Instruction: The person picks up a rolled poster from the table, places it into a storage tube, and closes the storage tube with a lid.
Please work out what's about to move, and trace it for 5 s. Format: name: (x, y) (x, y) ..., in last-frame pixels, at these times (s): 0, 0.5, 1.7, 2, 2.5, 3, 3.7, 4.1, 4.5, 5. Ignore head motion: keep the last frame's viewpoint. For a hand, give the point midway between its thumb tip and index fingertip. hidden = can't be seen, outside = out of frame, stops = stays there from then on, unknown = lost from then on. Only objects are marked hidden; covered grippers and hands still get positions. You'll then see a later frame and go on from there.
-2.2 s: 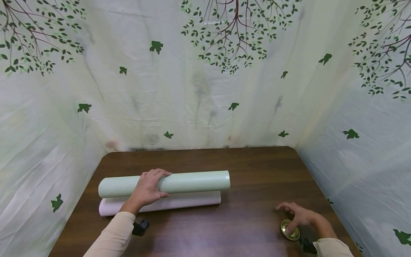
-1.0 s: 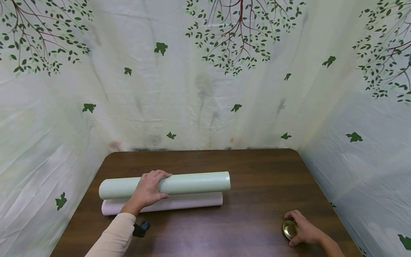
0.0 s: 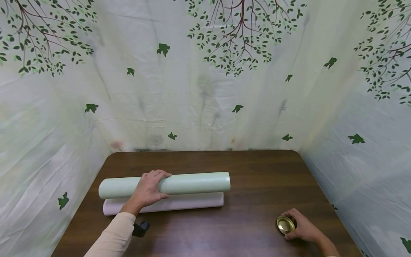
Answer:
round gold metal lid: (285, 225) (279, 218) (255, 192) (252, 189) (247, 185) (241, 182) (237, 179) (235, 179) (233, 177) (231, 177)
right hand: (276, 226) (269, 219) (247, 193) (243, 190) (239, 186) (235, 182) (230, 180) (228, 179) (227, 177) (224, 178)

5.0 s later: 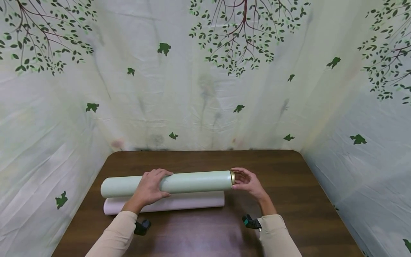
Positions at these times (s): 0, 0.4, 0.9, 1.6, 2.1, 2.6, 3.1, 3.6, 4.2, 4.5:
pale green storage tube: (166, 184) (166, 184) (168, 183) (168, 183) (170, 183) (173, 183) (174, 183) (173, 184) (176, 183) (176, 182)
round gold metal lid: (232, 178) (231, 178) (232, 178) (233, 178) (235, 179) (238, 180) (237, 178) (236, 181) (239, 184) (239, 179)
left hand: (166, 185) (166, 185) (167, 183) (168, 183) (171, 183) (175, 183) stops

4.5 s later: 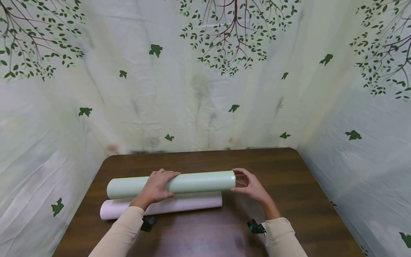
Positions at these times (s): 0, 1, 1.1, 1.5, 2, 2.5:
pale green storage tube: (171, 184) (176, 174) (176, 174) (180, 175) (181, 179) hidden
left hand: (172, 184) (183, 173) (184, 173) (186, 173) (187, 177) unknown
right hand: (226, 180) (213, 172) (213, 171) (214, 172) (213, 175) unknown

